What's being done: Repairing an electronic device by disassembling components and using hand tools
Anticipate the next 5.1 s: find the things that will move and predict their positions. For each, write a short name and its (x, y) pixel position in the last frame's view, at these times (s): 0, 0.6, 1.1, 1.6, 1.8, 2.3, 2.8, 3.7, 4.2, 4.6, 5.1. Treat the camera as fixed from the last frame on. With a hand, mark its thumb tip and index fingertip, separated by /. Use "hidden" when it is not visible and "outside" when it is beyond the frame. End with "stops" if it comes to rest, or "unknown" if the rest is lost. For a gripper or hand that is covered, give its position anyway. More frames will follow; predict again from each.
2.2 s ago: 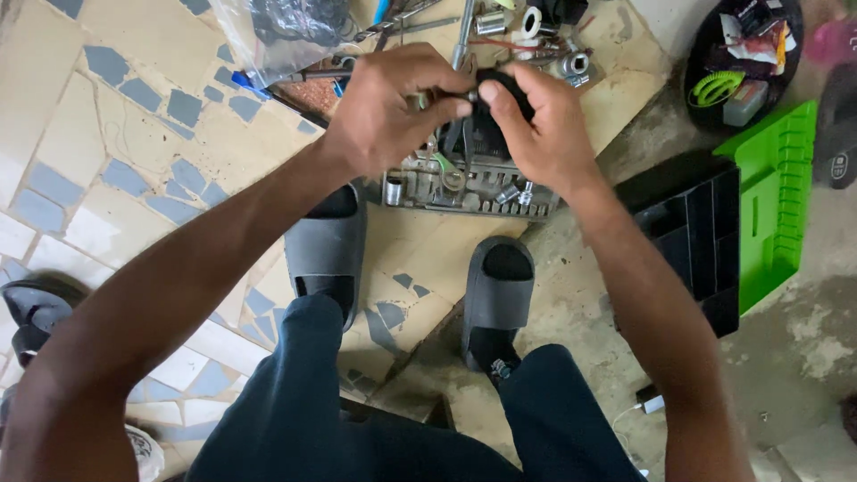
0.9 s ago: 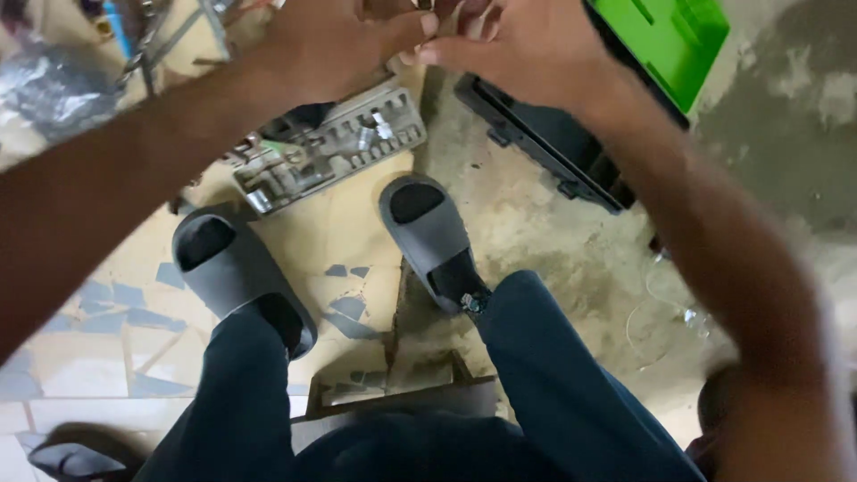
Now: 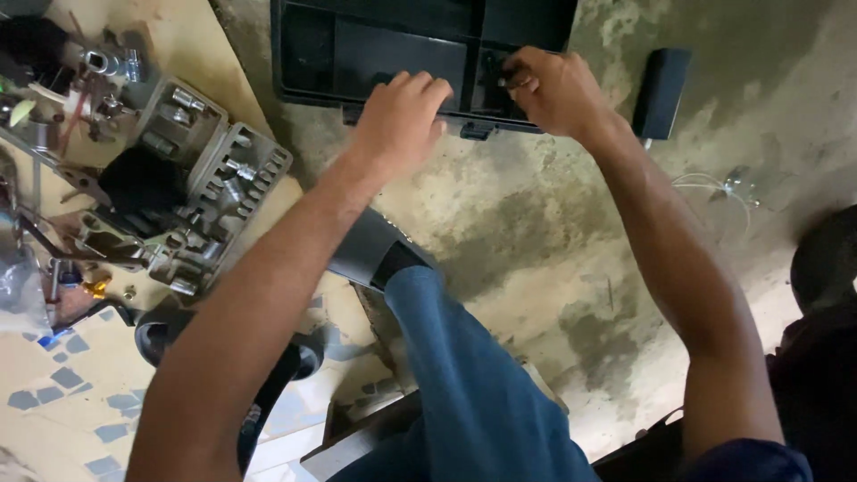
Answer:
left hand: (443, 121)/(449, 93) (451, 126)/(458, 95) (452, 133)/(451, 108) (458, 132)/(473, 100) (452, 136)/(467, 101) (458, 143)/(463, 106) (456, 141)/(457, 111) (450, 119)/(452, 85) (392, 101)/(389, 59) (262, 130)/(241, 104) (145, 221)/(124, 196)
right hand: (518, 87)/(509, 72) (493, 72)/(493, 61) (495, 84)/(490, 64) (502, 78)/(504, 54) (488, 75)/(509, 60) (493, 80)/(505, 77) (497, 68)/(503, 72) (488, 57)/(495, 56) (424, 50)/(428, 51) (276, 70)/(281, 64) (181, 132)/(186, 124)

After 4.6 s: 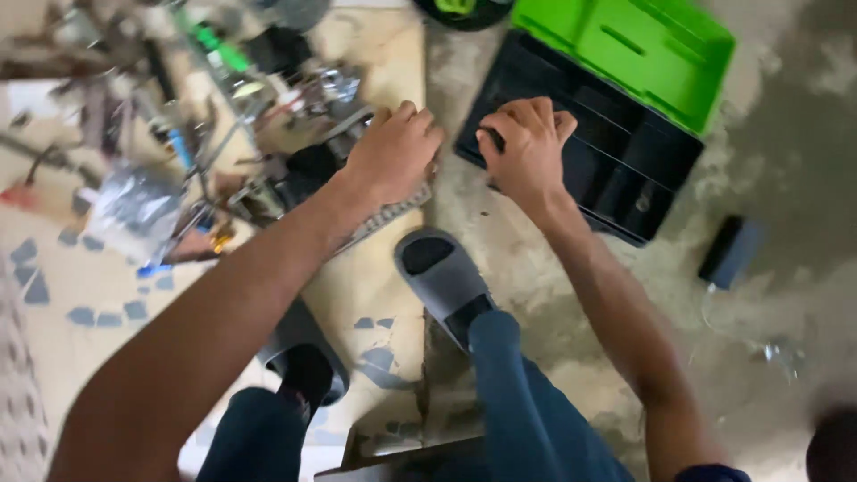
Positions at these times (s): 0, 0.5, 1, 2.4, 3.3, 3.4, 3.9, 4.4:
black cloth: (308, 171) (308, 171) (308, 171) (308, 171) (338, 168) (330, 162) (305, 117) (264, 162)
small thin metal bit: hidden hidden hidden hidden (310, 133) (311, 128) (311, 97) hidden
left hand: (437, 165)/(432, 142) (295, 199)/(286, 174) (261, 192)/(259, 157) (262, 181)/(263, 163) (324, 161)/(327, 143) (319, 144)/(323, 137) (293, 104)/(309, 94) (256, 129)/(259, 121)
right hand: (482, 129)/(488, 127) (377, 145)/(384, 141) (322, 114)/(302, 94) (288, 70)/(271, 55) (313, 127)/(315, 124) (319, 121)/(320, 117) (316, 98)/(315, 90) (263, 110)/(295, 122)

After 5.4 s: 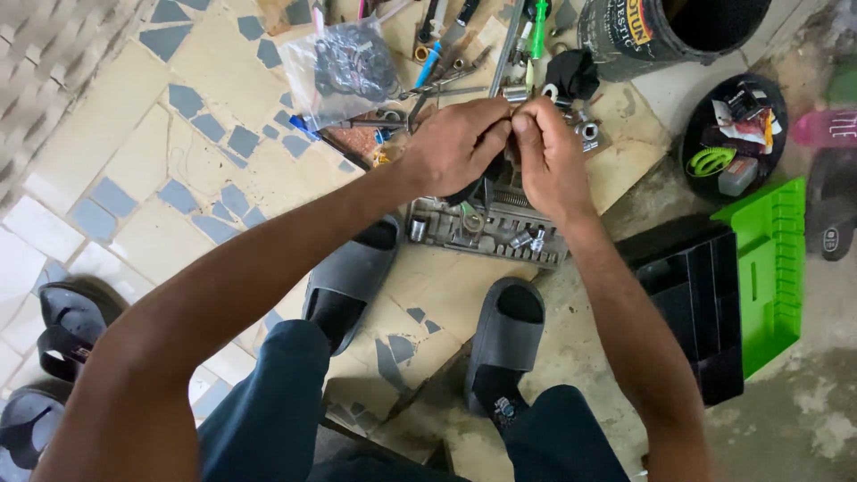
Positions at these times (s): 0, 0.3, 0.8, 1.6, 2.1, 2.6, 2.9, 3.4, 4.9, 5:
black cloth: (482, 177) (479, 166) (504, 174) (509, 146) (518, 129) (527, 135) (524, 138) (544, 133) (536, 145) (535, 147)
small thin metal bit: hidden (508, 117) hidden hidden (537, 109) (536, 103) (530, 66) (543, 105) hidden hidden
left hand: (505, 123)/(511, 124) (498, 107)/(522, 125) (519, 137)/(527, 121) (513, 92)/(503, 111) (518, 109)/(541, 80) (529, 101)/(543, 95) (526, 71)/(537, 58) (542, 107)/(531, 83) (534, 137)/(532, 132) (535, 137)/(520, 139)
right hand: (521, 117)/(515, 133) (509, 125)/(512, 119) (536, 117)/(515, 132) (544, 113)/(529, 111) (535, 117)/(544, 94) (533, 120)/(536, 100) (543, 123)/(538, 111) (564, 107)/(556, 82) (559, 117)/(540, 137) (561, 119)/(545, 139)

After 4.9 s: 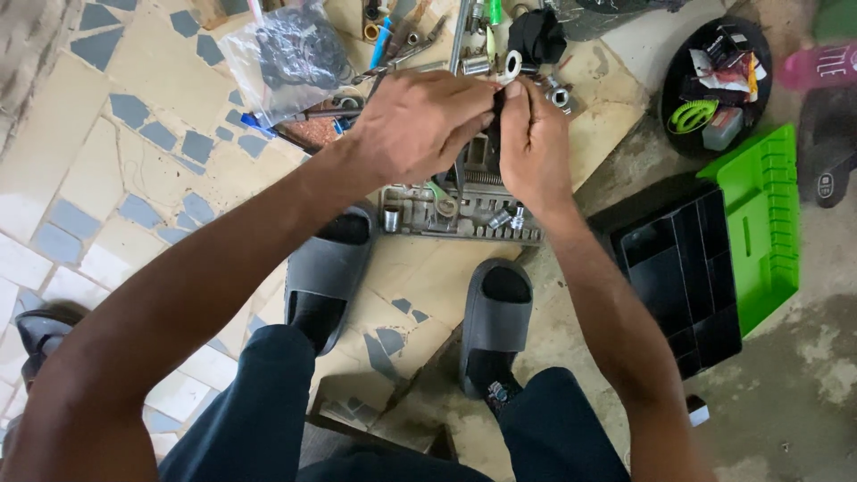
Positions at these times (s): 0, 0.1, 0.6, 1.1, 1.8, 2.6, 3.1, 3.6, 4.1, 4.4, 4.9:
black cloth: (495, 120) (494, 123) (481, 122) (488, 116) (492, 125) (495, 147) (505, 111) (485, 141) (463, 122) (465, 132) (467, 125)
small thin metal bit: hidden hidden hidden hidden hidden (467, 128) (469, 90) hidden hidden hidden hidden
left hand: (489, 112)/(487, 107) (490, 112)/(476, 116) (481, 92)/(495, 112) (475, 71)/(443, 101) (478, 104)/(472, 95) (473, 136)/(472, 122) (471, 102)/(473, 85) (474, 121)/(470, 110) (462, 138)/(482, 135) (463, 142)/(479, 140) (466, 116)/(475, 126)
right hand: (515, 87)/(500, 110) (517, 89)/(505, 113) (500, 96)/(491, 109) (509, 91)/(490, 93) (496, 91)/(486, 88) (491, 125)/(478, 116) (512, 94)/(496, 77) (497, 116)/(480, 136) (496, 120)/(498, 118) (502, 124)/(498, 115) (482, 129)/(490, 126)

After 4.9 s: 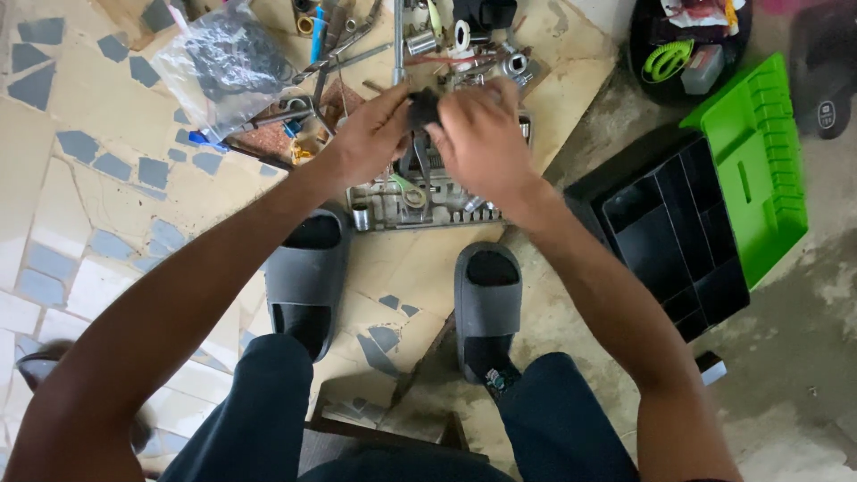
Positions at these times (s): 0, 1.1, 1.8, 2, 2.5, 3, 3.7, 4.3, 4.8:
black cloth: (423, 112) (444, 146) stops
small thin metal bit: hidden hidden (667, 200) (678, 243) (695, 302) hidden hidden hidden hidden
left hand: (412, 106)/(426, 114) (430, 103)/(431, 102) (670, 217)/(665, 216) (712, 250)/(712, 241) (683, 297)/(677, 288) (657, 308)/(652, 303) (639, 309)/(632, 304) (639, 306)/(632, 301) (670, 301)/(663, 294)
right hand: (430, 117)/(439, 112) (469, 123)/(462, 96) (662, 200)/(671, 207) (738, 254)/(746, 249) (695, 305)/(696, 308) (666, 296)/(665, 296) (650, 286)/(657, 288) (665, 299)/(670, 304) (675, 288)/(679, 293)

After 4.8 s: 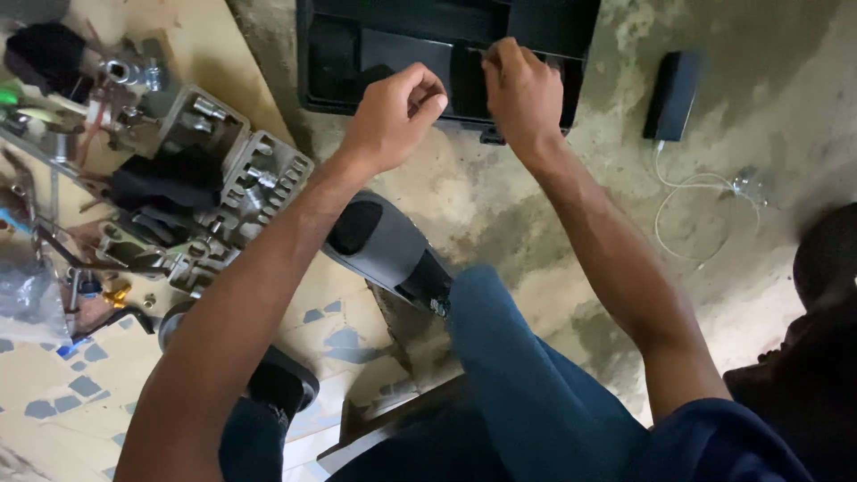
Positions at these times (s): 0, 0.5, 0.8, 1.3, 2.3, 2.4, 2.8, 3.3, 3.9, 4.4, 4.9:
black cloth: (170, 181) (170, 181) (170, 181) (154, 183) (194, 133) (209, 139) (188, 131) (161, 155) (92, 148) outside outside
left hand: (445, 100)/(445, 96) (332, 108)/(334, 101) (219, 133)/(224, 128) (121, 212)/(124, 216) (154, 184)/(133, 145) (165, 181)/(142, 131) (163, 165)/(150, 138) (132, 161)/(120, 137) (117, 154)/(107, 179) outside outside
right hand: (488, 60)/(495, 61) (361, 76)/(363, 68) (257, 109)/(255, 102) (183, 191)/(169, 156) (200, 116)/(181, 95) (203, 115)/(173, 94) (212, 157)/(184, 120) (142, 120)/(153, 136) (103, 146)/(45, 102) outside outside

